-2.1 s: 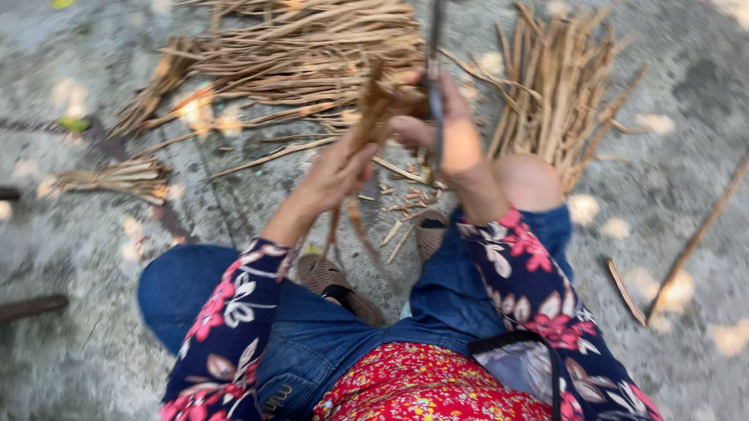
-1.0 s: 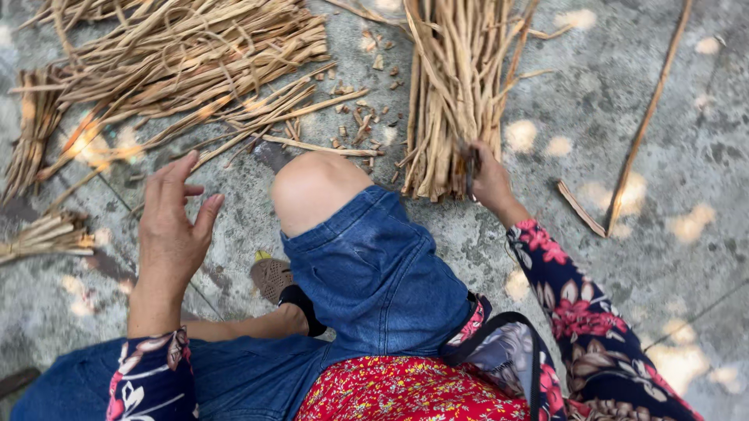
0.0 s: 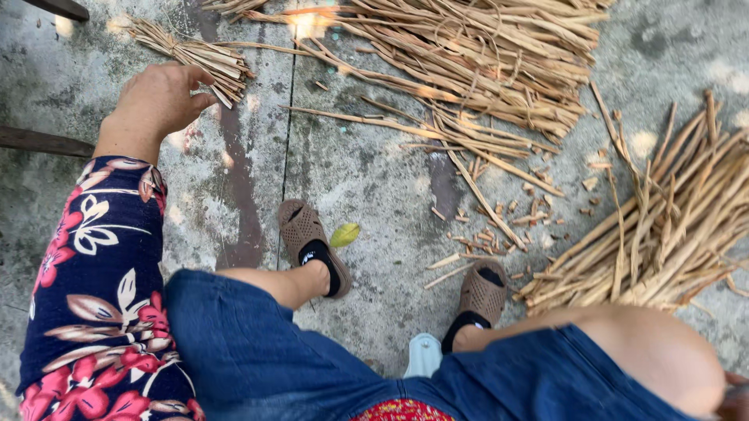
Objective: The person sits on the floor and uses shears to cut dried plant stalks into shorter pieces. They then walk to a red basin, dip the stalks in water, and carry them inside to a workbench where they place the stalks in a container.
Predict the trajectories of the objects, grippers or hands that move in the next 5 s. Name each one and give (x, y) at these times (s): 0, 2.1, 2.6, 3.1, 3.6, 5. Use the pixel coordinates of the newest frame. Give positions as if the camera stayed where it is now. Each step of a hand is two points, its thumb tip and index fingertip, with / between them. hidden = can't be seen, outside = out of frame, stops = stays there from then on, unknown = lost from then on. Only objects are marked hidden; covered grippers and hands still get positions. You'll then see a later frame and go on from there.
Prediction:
metal shears: hidden (588, 265) (595, 259) (602, 254) (594, 177) (615, 107)
tied bundle of brown stalks: (234, 7) outside (301, 23) (293, 156) stops
tied bundle of pale stalks: (193, 54) (193, 54) (193, 54) (213, 73) (272, 23) (468, 122)
left hand: (213, 98)/(207, 76) outside (278, 66)/(267, 49) (235, 100)/(226, 92) (261, 82)/(274, 65) (477, 107)/(490, 72)
right hand: (682, 371)/(714, 354) (600, 280)/(595, 247) (602, 269)/(592, 236) (611, 270)/(598, 237) (600, 216)/(613, 174) (563, 132)/(586, 74)

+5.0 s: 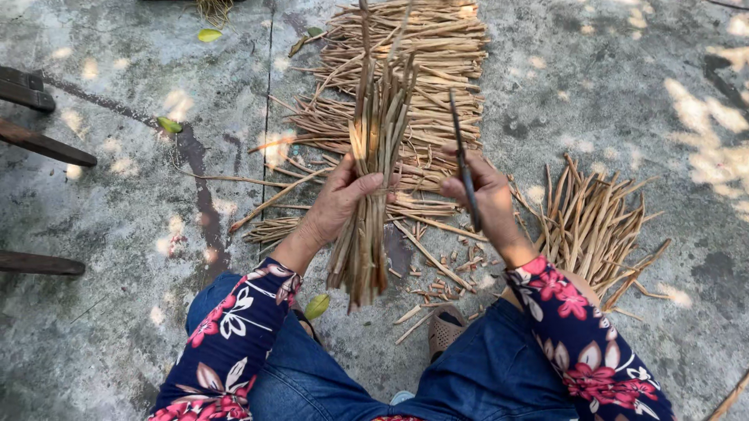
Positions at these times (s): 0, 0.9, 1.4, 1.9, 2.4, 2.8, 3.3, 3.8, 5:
metal shears: (463, 166) (438, 183) (435, 186) (450, 182) (459, 176) (438, 198) (435, 195) (434, 200) (369, 273)
tied bundle of pale stalks: (370, 181) (330, 211) (321, 214) (327, 215) (330, 219) (328, 224) (323, 221) (293, 178) (352, 198)
left hand: (379, 175)/(385, 157) (353, 210)/(355, 180) (351, 215)/(356, 187) (353, 217)/(357, 193) (352, 217)/(358, 193) (356, 220)/(362, 194) (343, 199)/(359, 198) (301, 193)/(298, 173) (355, 320)/(363, 311)
right hand: (439, 184)/(443, 151) (417, 204)/(420, 172) (414, 210)/(420, 181) (427, 200)/(435, 176) (435, 200)/(442, 183) (421, 221)/(427, 194) (417, 221)/(424, 191) (412, 227)/(416, 197) (349, 267)/(372, 258)

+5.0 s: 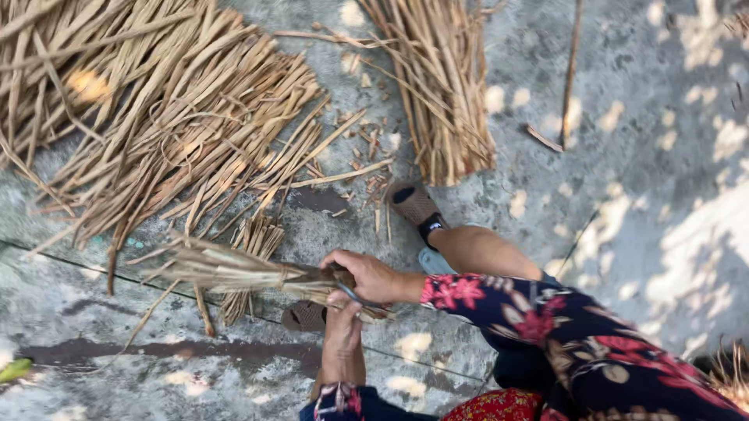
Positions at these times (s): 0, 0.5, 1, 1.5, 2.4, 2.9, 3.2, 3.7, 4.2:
metal shears: (342, 284) (387, 323) (597, 353) outside outside outside outside outside outside
tied bundle of pale stalks: (263, 275) (330, 302) (148, 377) (574, 170) outside outside outside outside outside
left hand: (363, 299)/(354, 277) (397, 356)/(394, 324) (258, 396)/(270, 401) (517, 362)/(498, 320) outside outside outside outside outside
right hand: (330, 305)/(326, 269) (369, 345)/(375, 291) (584, 348)/(577, 329) outside/(605, 419) outside outside outside outside outside

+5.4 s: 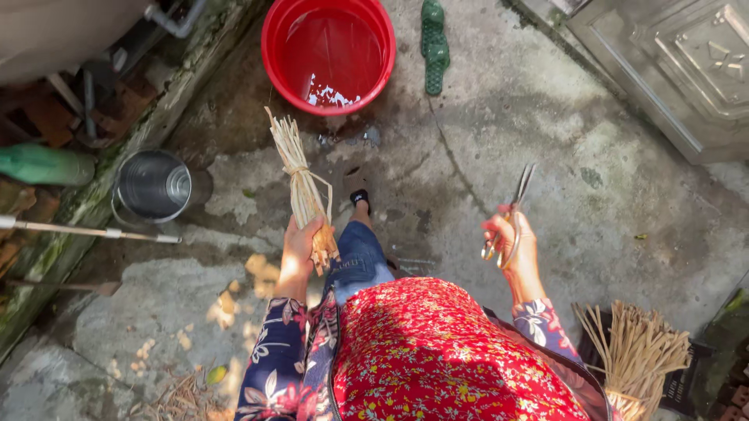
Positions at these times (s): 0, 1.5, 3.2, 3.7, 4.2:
metal shears: (513, 216) (413, 76) (404, 32) stops
tied bundle of pale stalks: (302, 187) (329, 66) (355, 90) (344, 77) (324, 65)
left hand: (319, 217)/(314, 207) (340, 96)/(316, 77) (354, 69)/(354, 62) (335, 50)/(339, 55) (318, 41)/(295, 44)
right hand: (497, 219)/(500, 209) (404, 79)/(405, 77) (399, 43)/(396, 36) (396, 38)/(393, 32) (392, 40)/(389, 32)

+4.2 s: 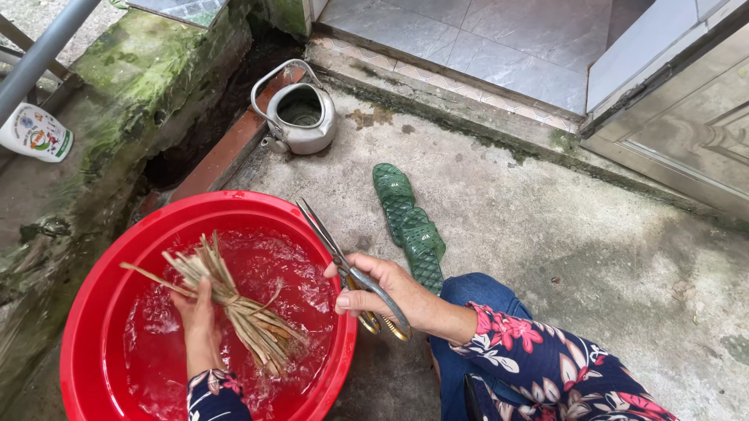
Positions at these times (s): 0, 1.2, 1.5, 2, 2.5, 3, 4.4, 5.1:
metal shears: (345, 271) (363, 260) (366, 258) (371, 255) (360, 261) (368, 256) (364, 256) (365, 250)
tied bundle of pale stalks: (234, 306) (222, 280) (234, 308) (261, 315) (222, 285) (230, 303) (266, 305) (237, 287)
left hand: (211, 280)/(175, 292) (233, 288)/(222, 303) (247, 302)/(206, 333) (281, 314)/(250, 315) (239, 299)/(232, 287) (243, 296)/(199, 322) (267, 278)/(226, 279) (243, 277)/(214, 263)
right hand: (337, 301)/(327, 276) (360, 295)/(347, 270) (363, 294)/(352, 269) (369, 289)/(357, 266) (357, 298)/(346, 271) (364, 291)/(353, 266) (362, 291)/(353, 267) (362, 285)/(352, 262)

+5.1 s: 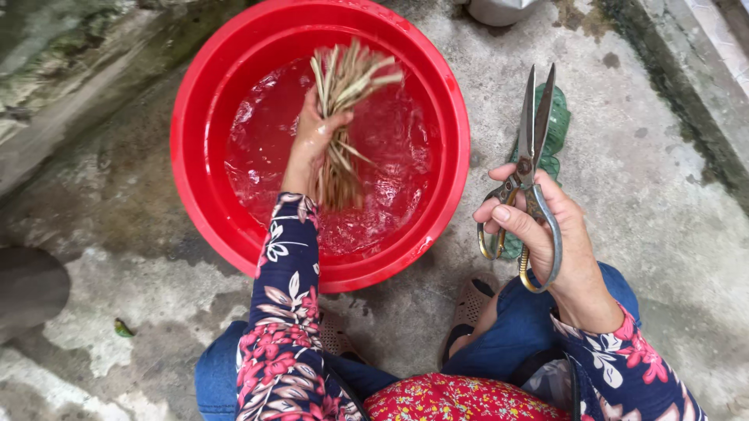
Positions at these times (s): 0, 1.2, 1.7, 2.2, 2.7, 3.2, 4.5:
metal shears: (525, 173) (541, 182) (518, 172) (510, 167) (506, 163) (506, 157) (501, 156)
tied bundle of pale stalks: (339, 123) (332, 146) (232, 64) (224, 72) (126, 77) (127, 85) (46, 93)
left hand: (352, 117)/(330, 84) (319, 100)/(322, 100) (225, 21)/(228, 17) (155, 5)/outside (96, 25)/(101, 27) (20, 27)/(44, 29) outside
right hand: (496, 208)/(496, 176) (509, 218)/(510, 183) (489, 208)/(488, 173) (483, 202)/(481, 169) (480, 196)/(478, 165) (481, 190)/(479, 160) (480, 187)/(476, 159)

